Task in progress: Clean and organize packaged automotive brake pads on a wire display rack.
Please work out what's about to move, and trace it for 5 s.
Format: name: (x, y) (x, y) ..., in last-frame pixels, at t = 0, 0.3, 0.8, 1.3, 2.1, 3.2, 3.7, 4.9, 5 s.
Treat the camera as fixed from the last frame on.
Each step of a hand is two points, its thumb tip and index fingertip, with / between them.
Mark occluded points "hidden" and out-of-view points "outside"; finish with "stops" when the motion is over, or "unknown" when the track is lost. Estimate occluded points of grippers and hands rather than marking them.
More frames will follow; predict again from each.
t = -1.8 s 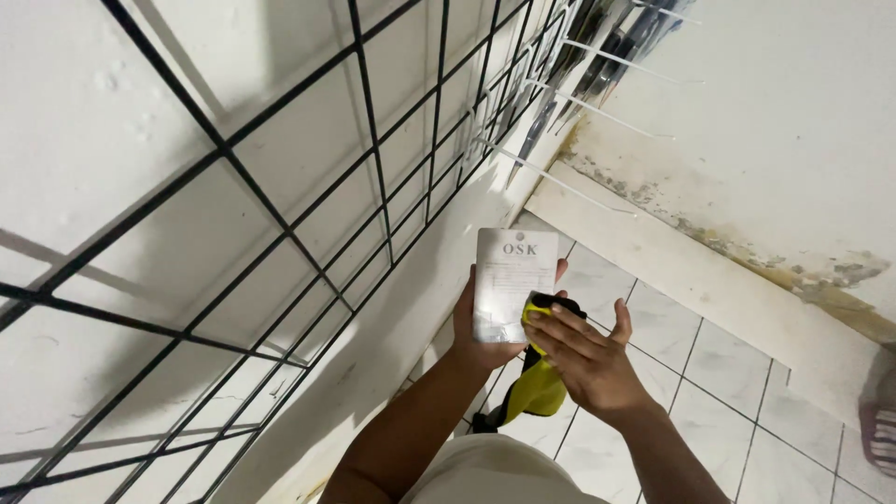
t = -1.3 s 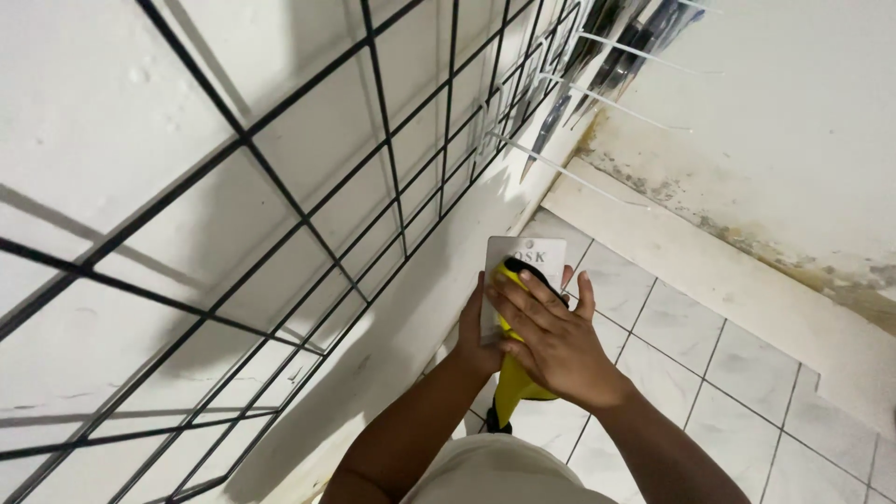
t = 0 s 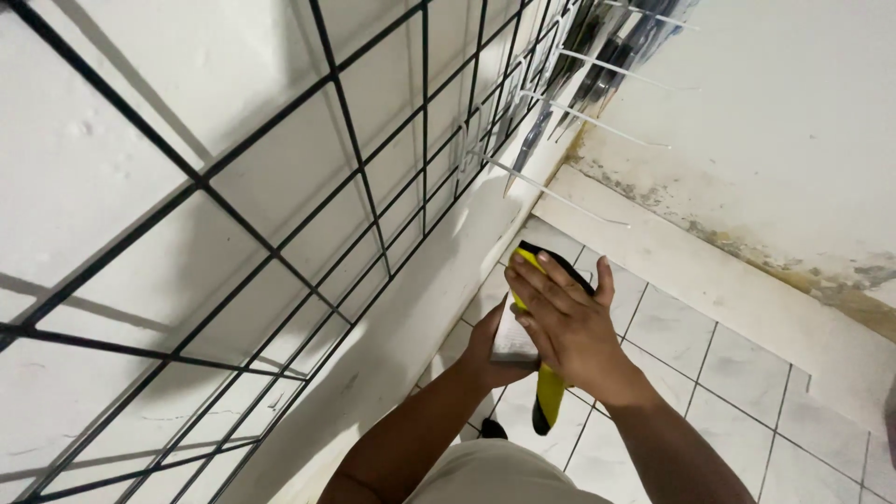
blue OSK brake pad package: (521, 315) (526, 295) (516, 300) (515, 291) (518, 281) (532, 290) (518, 290) (532, 298) (528, 298)
yellow cloth with black trim: (549, 329) (526, 318) (538, 330) (527, 330) (535, 338) (517, 347) (528, 373) (552, 359) (546, 360)
left hand: (507, 280)/(553, 276) (510, 280)/(550, 277) (527, 292)/(554, 290) (535, 299)/(546, 289) (479, 267)/(530, 256) (481, 272)/(548, 270) (469, 281)/(523, 252) (544, 351)/(513, 311) (541, 351)/(510, 304)
right hand: (514, 316)/(503, 277) (496, 331)/(482, 296) (517, 305)/(538, 253) (507, 331)/(528, 274) (497, 369)/(475, 341) (515, 372)/(489, 366) (546, 378)/(512, 374) (562, 294)/(574, 242) (562, 300)/(574, 251)

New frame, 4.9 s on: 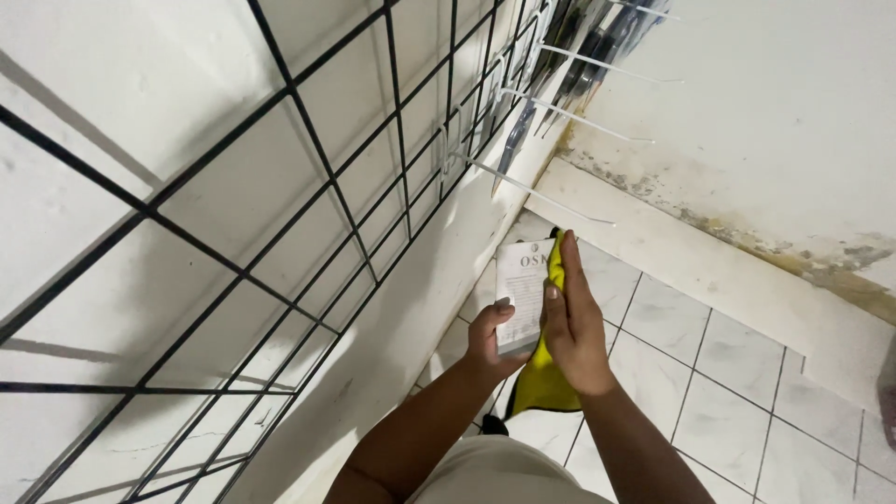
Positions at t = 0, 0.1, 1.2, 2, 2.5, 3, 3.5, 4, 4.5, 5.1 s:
blue OSK brake pad package: (525, 295) (522, 295) (515, 263) (529, 265) (531, 263) (525, 269) (518, 268) (517, 272) (509, 268) (517, 271)
yellow cloth with black trim: (546, 357) (540, 358) (525, 316) (518, 314) (521, 316) (515, 335) (512, 342) (517, 353) (520, 356) (521, 342)
left hand: (539, 348)/(507, 308) (536, 347)/(504, 301) (465, 236)/(535, 226) (497, 239)/(556, 232) (480, 227)/(573, 249) (488, 247)/(559, 244) (498, 267)/(551, 245) (494, 261)/(548, 250) (485, 260)/(536, 242) (495, 266)/(554, 248)
right hand: (554, 291)/(564, 239) (554, 297)/(565, 248) (525, 339)/(512, 311) (497, 347)/(484, 312) (496, 347)/(486, 314) (503, 350)/(488, 320) (506, 351)/(491, 319) (516, 357)/(492, 322) (515, 354)/(494, 321) (502, 352)/(483, 319)

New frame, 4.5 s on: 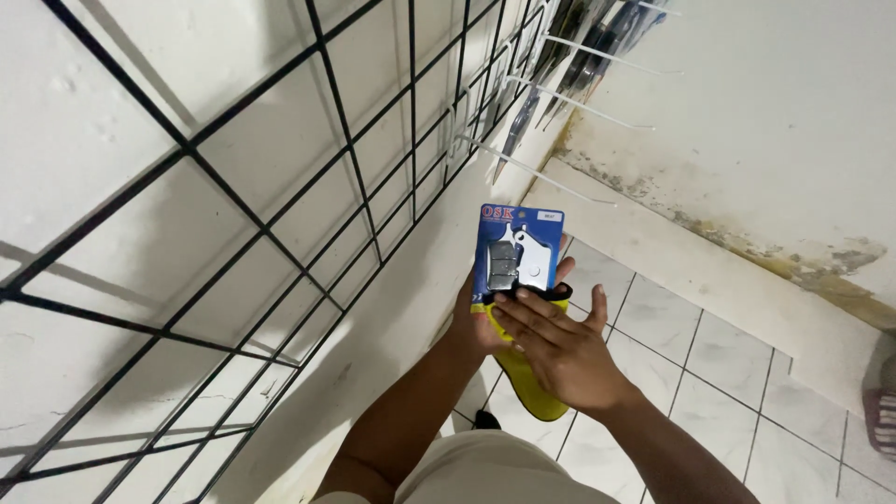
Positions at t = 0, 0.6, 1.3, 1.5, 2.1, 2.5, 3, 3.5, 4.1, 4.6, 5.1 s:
yellow cloth with black trim: (524, 350) (526, 335) (523, 344) (529, 346) (533, 355) (527, 347) (520, 328) (511, 337) (513, 332) (496, 354) (501, 335)
left hand: (491, 252)/(543, 236) (501, 259)/(562, 243) (498, 261)/(553, 241) (495, 260)/(552, 238) (485, 259)/(526, 228) (482, 240)/(537, 225) (505, 261)/(556, 246) (500, 262)/(554, 241) (505, 248)/(553, 228) (494, 262)/(547, 242) (487, 259)/(533, 232)
right hand: (519, 348)/(499, 314) (506, 345)/(488, 312) (504, 343)/(490, 311) (507, 338)/(491, 308) (548, 338)/(533, 305) (541, 336)/(529, 306) (508, 359)/(505, 326) (499, 359)/(485, 326) (502, 363)/(476, 334) (503, 362)/(480, 327) (516, 350)/(493, 318)

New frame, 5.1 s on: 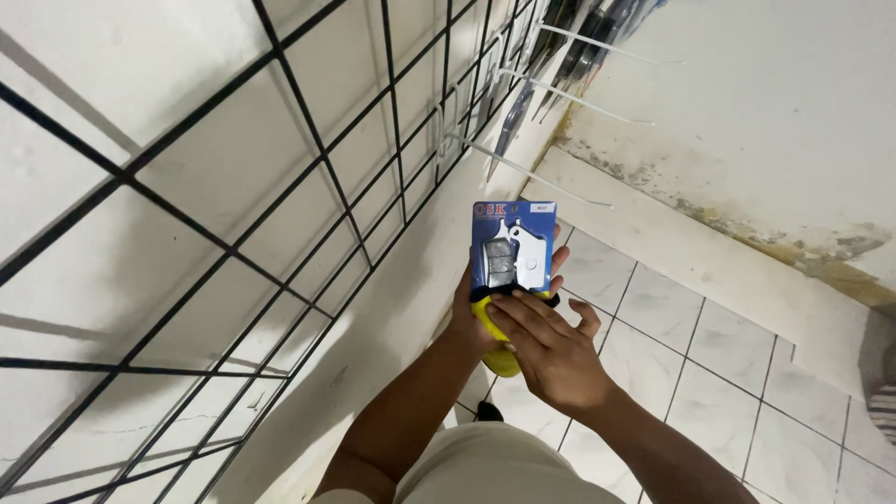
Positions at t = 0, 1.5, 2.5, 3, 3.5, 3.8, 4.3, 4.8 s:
blue OSK brake pad package: (512, 258) (502, 260) (511, 263) (531, 289) (532, 269) (549, 259) (523, 258) (505, 250)
yellow cloth with black trim: (500, 329) (518, 329) (544, 299) (559, 315) (530, 354) (545, 327) (542, 318) (531, 302)
left hand: (485, 252)/(531, 224) (450, 254)/(516, 219) (504, 301)/(491, 255) (540, 343)/(517, 273) (457, 241)/(535, 258) (496, 287)/(540, 266) (522, 280)/(525, 284) (516, 268)/(515, 263)
right hand: (516, 344)/(492, 312) (519, 346)/(537, 298) (520, 333)/(543, 273) (565, 315)/(559, 262) (585, 266)/(585, 247) (584, 272)/(589, 255) (544, 304)/(565, 245) (527, 324)/(541, 259)

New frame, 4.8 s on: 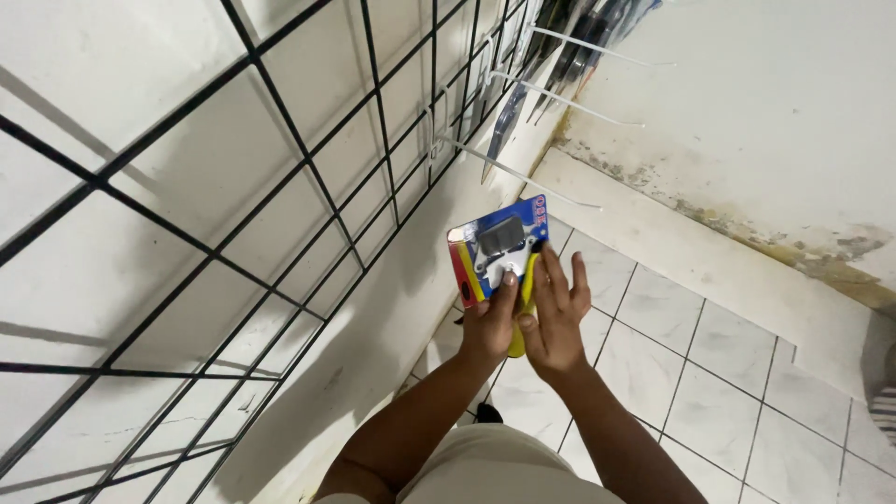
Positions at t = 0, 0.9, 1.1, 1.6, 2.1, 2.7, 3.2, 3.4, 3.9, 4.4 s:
blue OSK brake pad package: (500, 249) (506, 245) (505, 250) (499, 245) (499, 230) (505, 235) (512, 242) (509, 234) (517, 245) (513, 249)
yellow cloth with black trim: (525, 301) (525, 293) (541, 273) (538, 282) (528, 282) (536, 311) (535, 297) (536, 314) (557, 294) (570, 307)
left hand: (510, 267)/(511, 262) (509, 257)/(514, 263) (518, 276)/(524, 265) (513, 278)/(517, 263) (503, 268)/(515, 256) (503, 263)/(503, 242) (504, 271)/(510, 260) (505, 269)/(510, 263) (513, 277)/(518, 253) (506, 284)/(515, 268)
right hand: (521, 323)/(535, 258) (512, 324)/(526, 254) (529, 310)/(543, 242) (523, 314)/(538, 247) (517, 316)/(532, 258) (530, 294)/(537, 243) (548, 292)/(546, 247) (547, 300)/(547, 253) (577, 269)/(564, 240) (577, 289)/(556, 281)

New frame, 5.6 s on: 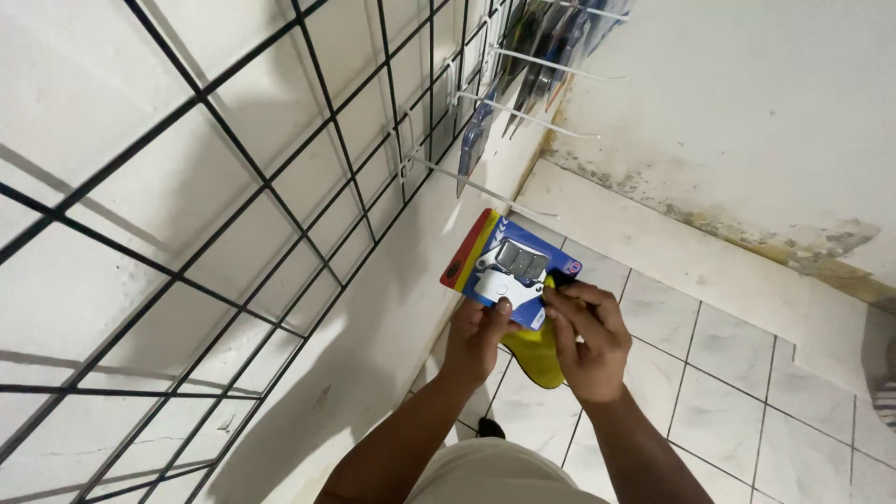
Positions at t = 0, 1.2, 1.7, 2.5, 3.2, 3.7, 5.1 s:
blue OSK brake pad package: (510, 270) (498, 277) (490, 275) (491, 270) (495, 274) (513, 281) (533, 291)
yellow cloth with black trim: (542, 343) (543, 339) (530, 348) (519, 356) (536, 351) (568, 342) (557, 291)
left hand: (506, 307)/(509, 287) (496, 308)/(499, 286) (486, 307)/(489, 286) (485, 304)/(485, 278) (490, 306)/(491, 282) (503, 311)/(509, 290) (516, 301)/(516, 324)
right hand: (553, 303)/(549, 292) (550, 289)/(540, 275) (542, 309)/(528, 297) (517, 336)/(499, 328) (552, 314)/(535, 308) (584, 285)/(567, 276) (551, 311)/(562, 280)

